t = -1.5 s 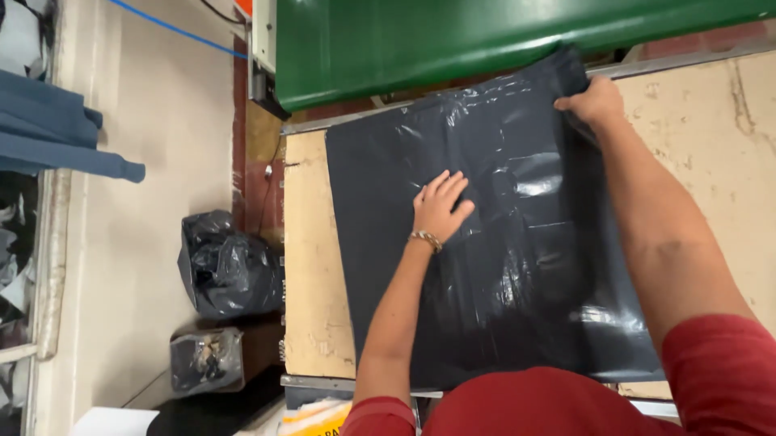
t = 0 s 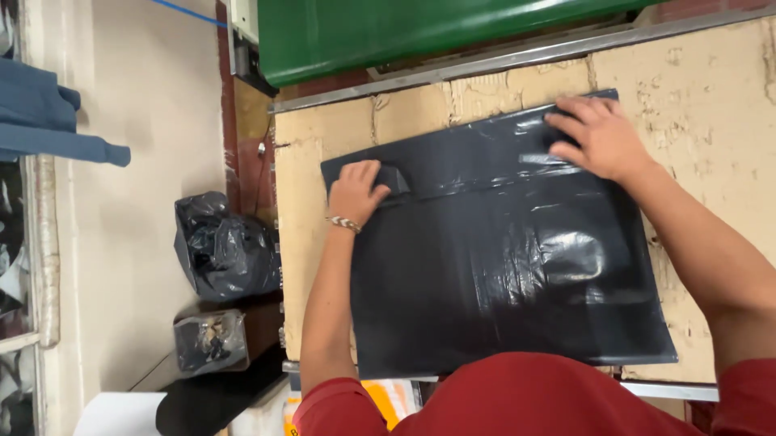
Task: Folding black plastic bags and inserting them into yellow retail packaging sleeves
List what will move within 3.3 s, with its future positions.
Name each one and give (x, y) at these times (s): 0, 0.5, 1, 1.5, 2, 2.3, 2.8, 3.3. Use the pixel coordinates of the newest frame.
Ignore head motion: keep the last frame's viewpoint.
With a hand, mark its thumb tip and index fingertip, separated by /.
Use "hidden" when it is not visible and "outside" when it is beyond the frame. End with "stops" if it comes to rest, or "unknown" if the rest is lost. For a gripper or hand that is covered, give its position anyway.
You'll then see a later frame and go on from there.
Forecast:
black plastic bag bundle: (497, 242) (484, 220) (491, 255) (499, 265) (497, 267) (498, 279) (541, 287) (550, 302)
left hand: (389, 187)/(377, 162) (318, 159)/(319, 158) (388, 338)/(387, 314) (416, 277)/(378, 255) (416, 342)/(399, 293) (438, 366)/(433, 360) (455, 287)/(447, 282) (509, 256)/(499, 244)
right hand: (550, 150)/(548, 115) (620, 74)/(616, 77) (599, 326)/(604, 307) (535, 269)/(569, 226) (557, 260)/(592, 221) (443, 373)/(438, 336) (538, 346)/(539, 344) (614, 307)/(650, 268)

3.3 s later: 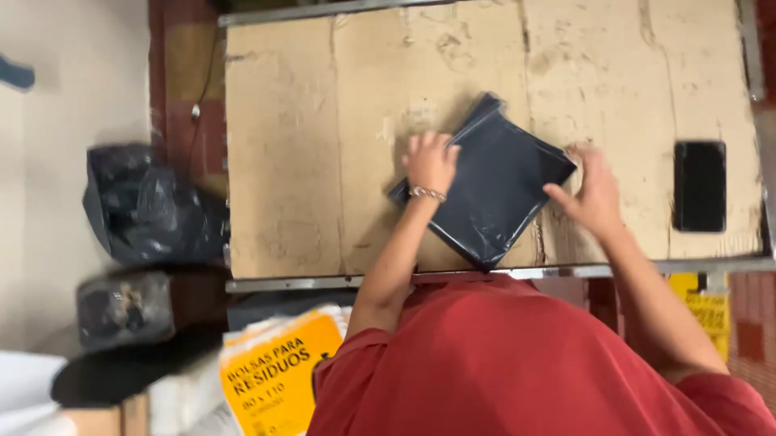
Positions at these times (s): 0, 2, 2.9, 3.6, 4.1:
black plastic bag bundle: (491, 188) (435, 177) (491, 216) (484, 219) (471, 183)
yellow printed packaging sleeve: (285, 375) (213, 414) (326, 128) stops
left hand: (457, 148)/(449, 139) (211, 426)/(213, 425) (389, 165)/(386, 167) (376, 179)/(375, 184) (361, 203)/(347, 183)
right hand: (542, 184)/(570, 148) (481, 161)/(489, 165) (535, 220)/(533, 218) (526, 217)/(523, 218) (510, 181)/(511, 180)

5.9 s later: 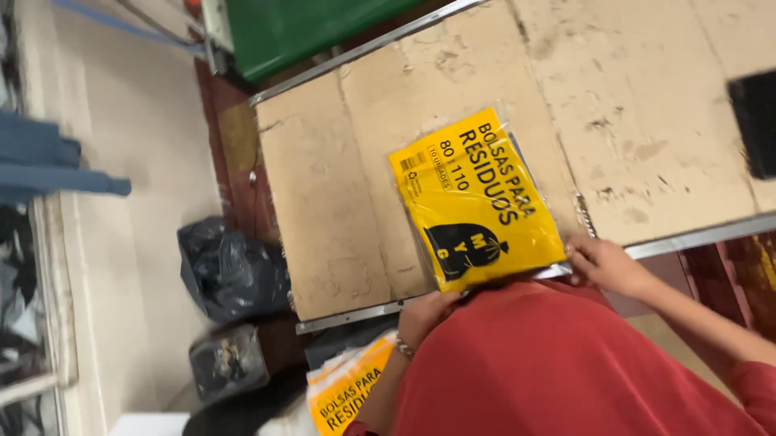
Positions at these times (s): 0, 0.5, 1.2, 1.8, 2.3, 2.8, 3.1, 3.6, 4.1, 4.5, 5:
yellow printed packaging sleeve: (475, 203) (654, 334) outside outside hidden hidden hidden hidden hidden hidden hidden
left hand: (451, 308)/(458, 294) outside (490, 249)/(497, 243) (435, 230)/(436, 220) (432, 234)/(438, 230) (430, 233)/(436, 235) (428, 234)/(434, 236) (424, 166)/(429, 167) (394, 49)/(401, 59) (360, 29)/(374, 27) (344, 122)/(353, 124)
right hand: (569, 254)/(571, 263) (637, 346)/(611, 318) outside (589, 236)/(598, 233) (554, 152)/(568, 124) (558, 152)/(569, 123) (558, 150)/(568, 123) (554, 149)/(565, 120) (557, 149)/(568, 119) (553, 150)/(565, 117) (538, 129)/(554, 91)

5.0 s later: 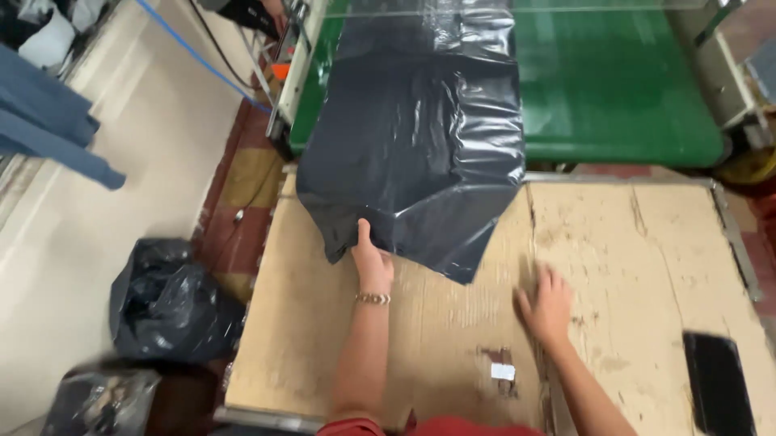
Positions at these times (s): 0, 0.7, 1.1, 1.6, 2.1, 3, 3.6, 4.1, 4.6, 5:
black plastic bag bundle: (415, 133) (415, 291) (426, 256) (434, 283) (433, 274) (446, 287) (448, 289) (453, 269) (456, 299) (457, 311)
left hand: (363, 220)/(367, 223) (278, 228)/(290, 242) (306, 337)/(293, 359) (303, 388)/(298, 400) (431, 274)/(427, 245) (291, 213)/(322, 224) (381, 230)/(374, 205) (321, 208)/(318, 206) (333, 366)/(338, 354) (395, 349)/(372, 315)
right hand: (520, 292)/(541, 267) (603, 355)/(588, 362) (556, 310)/(556, 316) (568, 377)/(580, 379) (459, 256)/(465, 231) (523, 213)/(521, 209) (458, 229)/(460, 201) (541, 199)/(544, 192) (533, 376)/(542, 366) (479, 340)/(498, 301)

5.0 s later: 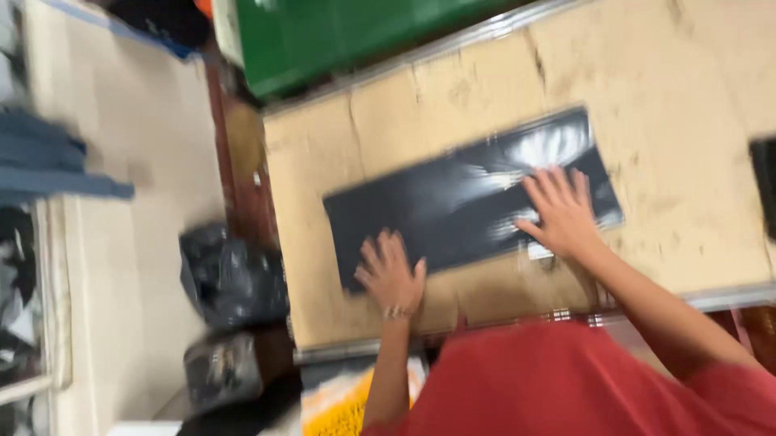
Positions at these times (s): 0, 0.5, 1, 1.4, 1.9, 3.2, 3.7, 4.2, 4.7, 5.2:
black plastic bag bundle: (473, 200) (470, 193) (472, 234) (521, 214) (518, 217) (477, 212) (554, 245) (536, 259) (504, 254) (507, 248)
yellow printed packaging sleeve: (346, 409) (346, 409) (346, 409) (346, 409) (346, 409) outside (317, 258) (326, 230) (317, 240) (304, 260)
left hand: (426, 253)/(394, 229) (411, 223)/(378, 191) (467, 300)/(457, 295) (442, 223)/(439, 226) (487, 196)/(478, 186) outside (401, 217)/(407, 211) (419, 243)/(408, 228) (407, 231)/(408, 235) (399, 246)/(392, 239)
right hand: (508, 219)/(519, 173) (504, 158)/(526, 114) (455, 317)/(450, 300) (545, 265)/(537, 267) (575, 204)/(594, 157) (517, 210)/(514, 193) (610, 250)/(608, 236) (589, 258)/(592, 262) (549, 243)/(556, 247) (552, 236)/(554, 235)

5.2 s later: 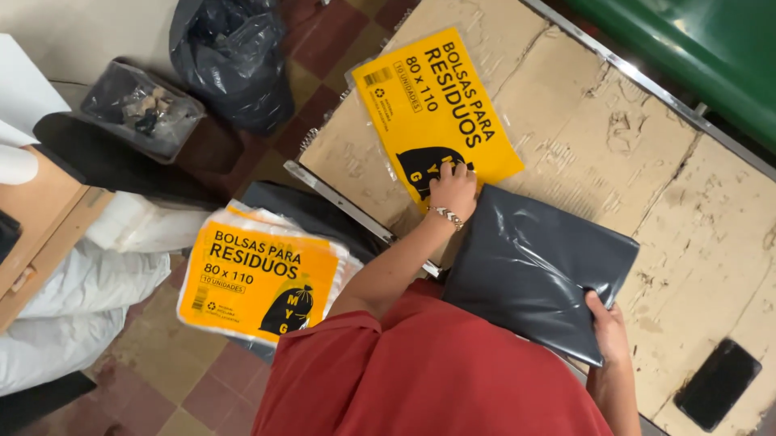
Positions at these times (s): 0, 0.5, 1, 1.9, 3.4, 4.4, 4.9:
black plastic bag bundle: (540, 269) (528, 273) (529, 273) (477, 226) hidden hidden hidden
yellow printed packaging sleeve: (434, 119) (431, 120) (430, 115) (470, 87) (620, 242) outside hidden
left hand: (466, 189)/(466, 179) (462, 189)/(465, 187) (463, 188)/(456, 180) (406, 174)/(412, 154) (524, 309)/(541, 308) (557, 310)/(564, 313) (483, 228)/(491, 220)
right hand: (588, 291)/(583, 292) (575, 286)/(573, 293) (577, 283)/(575, 289) (550, 212)/(548, 224) (561, 273)/(557, 262) outside outside

